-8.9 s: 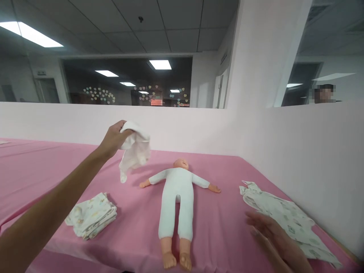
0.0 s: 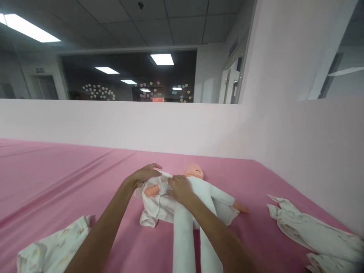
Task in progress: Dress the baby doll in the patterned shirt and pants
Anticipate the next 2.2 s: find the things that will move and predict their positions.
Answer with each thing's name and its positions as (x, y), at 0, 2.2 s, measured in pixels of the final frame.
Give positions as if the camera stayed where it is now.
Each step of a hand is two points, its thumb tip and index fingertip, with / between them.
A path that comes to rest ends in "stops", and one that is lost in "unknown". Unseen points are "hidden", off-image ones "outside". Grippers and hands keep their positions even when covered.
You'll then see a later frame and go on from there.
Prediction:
baby doll with white cloth body: (193, 203) (198, 213)
white patterned baby shirt: (160, 203) (178, 210)
left hand: (163, 173)/(162, 169) (188, 200)/(190, 197)
right hand: (168, 191)/(169, 184) (193, 194)/(189, 195)

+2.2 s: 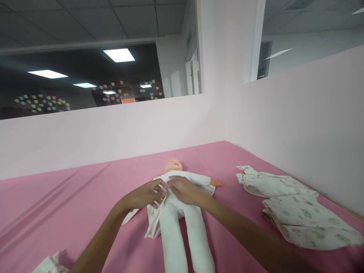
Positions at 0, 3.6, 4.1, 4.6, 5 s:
baby doll with white cloth body: (180, 202) (164, 200) (165, 201) (173, 206) (172, 208)
white patterned baby shirt: (156, 206) (193, 191) (195, 191) (191, 189) (187, 193)
left hand: (164, 194)/(167, 190) (192, 176)/(189, 176) (197, 181)/(193, 180) (166, 184)/(164, 179) (147, 207)/(146, 205)
right hand: (172, 186)/(168, 188) (200, 158)/(200, 159) (201, 163)/(202, 163) (200, 205)/(199, 203) (197, 201)/(192, 195)

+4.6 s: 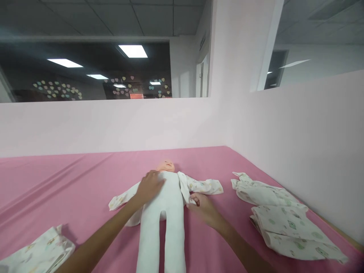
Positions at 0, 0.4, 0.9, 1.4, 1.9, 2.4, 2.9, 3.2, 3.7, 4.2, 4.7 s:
white patterned baby shirt: (185, 187) (180, 190) (177, 192) (176, 195) (163, 189) (164, 187) (164, 187) (163, 188) (162, 188) (162, 188) (166, 184)
left hand: (162, 179)/(161, 174) (142, 198)/(142, 196) (146, 193)/(142, 190) (150, 188)/(143, 193) (163, 176)/(157, 182) (160, 171)/(160, 176) (163, 169)/(163, 174) (162, 171)/(161, 176) (163, 171)/(159, 176) (162, 171)/(160, 175) (160, 181)/(158, 187)
right hand: (191, 203)/(191, 200) (189, 198)/(184, 192) (173, 193)/(174, 190) (177, 176)/(180, 180) (174, 172)/(174, 176) (171, 168)/(169, 172) (168, 168)/(165, 172) (166, 170)/(164, 175) (165, 177)/(160, 178) (167, 176)/(163, 173) (171, 182)/(172, 184)

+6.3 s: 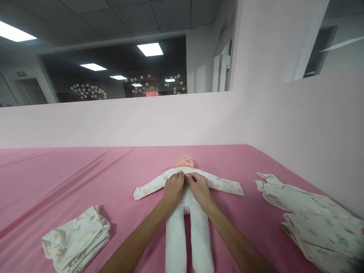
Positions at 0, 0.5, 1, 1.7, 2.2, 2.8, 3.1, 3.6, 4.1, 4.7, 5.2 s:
left hand: (180, 180)/(184, 181) (182, 178)/(184, 178) (181, 175)/(184, 174) (182, 176)/(182, 170) (181, 194)/(180, 196) (182, 192)/(181, 201) (181, 194)/(183, 201) (181, 196)/(179, 202) (183, 200)/(187, 200) (178, 206)/(184, 202) (179, 192)/(182, 194)
right hand: (189, 176)/(184, 176) (188, 178)/(183, 177) (185, 179)/(180, 180) (187, 178)/(181, 176) (201, 199)/(199, 199) (193, 192)/(190, 194) (190, 192)/(189, 196) (186, 199)/(182, 207) (190, 197)/(185, 189) (186, 197)/(186, 200) (190, 191)/(186, 193)

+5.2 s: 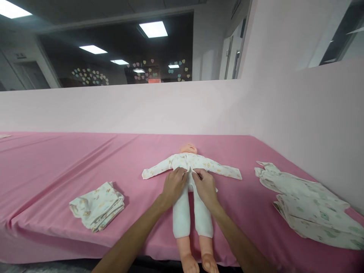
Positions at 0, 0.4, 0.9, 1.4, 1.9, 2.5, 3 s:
white patterned baby shirt: (189, 165) (189, 164) (188, 165) (187, 165) (187, 165) (184, 170) (189, 180)
folded white patterned baby pants: (98, 206) (98, 206) (98, 206) (98, 206) (98, 206) (98, 206) (113, 205)
left hand: (184, 173)/(186, 175) (185, 176)/(189, 178) (185, 179)/(188, 182) (187, 170)/(185, 179) (188, 170)/(186, 177) (158, 190)/(162, 183) (118, 196)/(117, 201)
right hand: (195, 172)/(191, 174) (194, 170)/(191, 171) (194, 173)/(190, 169) (191, 177)/(185, 172) (191, 174)/(188, 172) (193, 180)/(194, 173) (158, 220)/(156, 188)

